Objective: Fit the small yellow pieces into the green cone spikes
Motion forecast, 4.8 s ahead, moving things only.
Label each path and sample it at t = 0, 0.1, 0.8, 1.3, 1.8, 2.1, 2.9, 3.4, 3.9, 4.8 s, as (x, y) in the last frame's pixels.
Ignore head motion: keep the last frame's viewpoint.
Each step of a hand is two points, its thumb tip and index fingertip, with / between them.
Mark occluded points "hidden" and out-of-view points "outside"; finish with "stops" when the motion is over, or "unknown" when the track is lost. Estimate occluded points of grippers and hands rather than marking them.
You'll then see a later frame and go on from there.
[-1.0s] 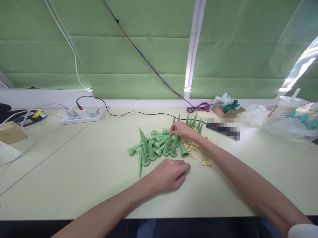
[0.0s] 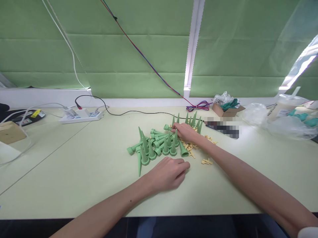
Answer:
green cone spike: (169, 128) (170, 127) (188, 127) (181, 142) (180, 143) (180, 143) (181, 152) (179, 167) (178, 163) (178, 160)
left hand: (180, 171)/(181, 176) (180, 171)/(181, 176) (186, 163)/(188, 164) (178, 149)/(175, 135) (178, 147)/(179, 137) (177, 147)/(180, 136) (183, 155)/(185, 148) (183, 163)/(183, 161) (181, 159)/(183, 155) (183, 156)/(185, 150)
right hand: (172, 130)/(174, 130) (173, 129)/(174, 129) (188, 128)/(189, 131) (184, 146)/(184, 149) (183, 150)/(184, 154) (183, 150)/(184, 155) (191, 137)/(197, 147) (191, 136)/(190, 138) (191, 138)/(189, 141) (188, 143)/(187, 146)

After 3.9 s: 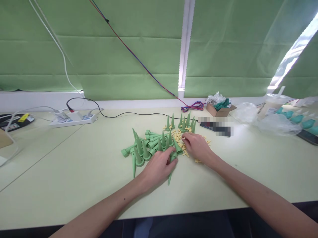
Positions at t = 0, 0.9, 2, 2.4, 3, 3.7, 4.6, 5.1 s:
small yellow piece: hidden hidden hidden (181, 141) (174, 144) (174, 146) (181, 140) (181, 139)
left hand: (175, 160)/(177, 155) (176, 157)/(179, 151) (176, 158)/(179, 152) (175, 157)/(178, 152) (174, 149)/(172, 145) (171, 148)/(172, 152) (173, 150)/(174, 147) (176, 161)/(177, 150)
right hand: (185, 139)/(183, 141) (182, 144)/(181, 147) (181, 144)/(183, 145) (182, 141)/(184, 145) (180, 141)/(177, 141) (178, 145)/(177, 147) (183, 140)/(186, 148) (183, 139)/(186, 147)

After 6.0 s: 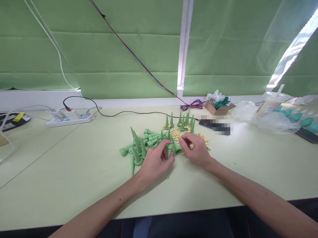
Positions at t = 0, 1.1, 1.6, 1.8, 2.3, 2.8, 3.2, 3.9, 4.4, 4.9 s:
green cone spike: (170, 154) (170, 153) (171, 152) (171, 152) (172, 151) (173, 150) (174, 148) (172, 145) (173, 145) (175, 144)
small yellow piece: (179, 138) (174, 149) (174, 148) (173, 148) (174, 148) (174, 147) (177, 145) (179, 141) (180, 140) (183, 138)
left hand: (173, 153)/(173, 147) (173, 152)/(173, 145) (173, 152)/(172, 144) (173, 152)/(172, 145) (173, 153)/(173, 146) (173, 153)/(173, 146) (175, 155)/(174, 146) (176, 159)/(175, 150) (177, 159)/(176, 148) (169, 148)/(171, 155)
right hand: (181, 139)/(184, 146) (176, 146)/(181, 152) (177, 145)/(182, 152) (177, 146)/(182, 154) (176, 146)/(181, 154) (176, 146)/(181, 154) (180, 144)/(184, 153) (182, 143)/(185, 151) (182, 141)/(184, 149) (184, 139)/(184, 147)

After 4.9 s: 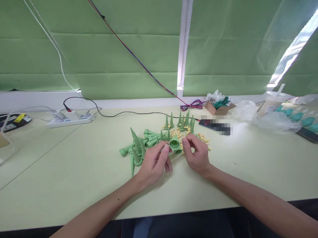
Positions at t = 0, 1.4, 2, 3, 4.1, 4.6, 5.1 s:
green cone spike: (174, 144) (173, 146) (170, 145) (171, 148) (173, 151) stops
small yellow piece: (182, 139) (178, 143) (176, 143) (176, 143) (177, 145) stops
left hand: (168, 148)/(171, 156) (174, 155)/(173, 153) (168, 151)/(178, 145) (169, 151)/(177, 143) (171, 144)/(165, 160) (172, 145)/(166, 160) (173, 147)/(167, 161)
right hand: (184, 140)/(184, 147) (181, 143)/(179, 149) (179, 145)/(180, 153) (178, 143)/(180, 151) (181, 145)/(178, 150) (180, 145)/(180, 152) (181, 145)/(183, 155)

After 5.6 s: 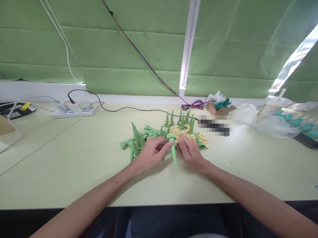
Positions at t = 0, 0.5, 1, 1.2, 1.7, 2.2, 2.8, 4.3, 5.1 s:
green cone spike: (172, 147) (173, 147) (173, 142) (172, 143) (177, 140) (172, 143) (172, 141) (172, 147) (172, 146)
left hand: (172, 143)/(164, 154) (172, 143)/(164, 150) (173, 148)/(174, 143) (168, 144)/(172, 143) (166, 137)/(167, 145) (170, 141)/(166, 154) (173, 147)/(166, 153) (171, 141)/(165, 154) (174, 146)/(168, 146)

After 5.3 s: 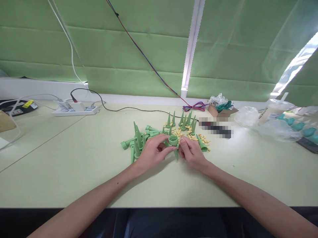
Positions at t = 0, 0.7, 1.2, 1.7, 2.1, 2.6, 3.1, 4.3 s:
left hand: (177, 147)/(172, 143) (174, 147)/(175, 140) (175, 148)/(172, 148) (175, 141)/(174, 151) (171, 134)/(173, 155) (174, 138)/(175, 156) (174, 140)/(174, 153) (178, 148)/(177, 147)

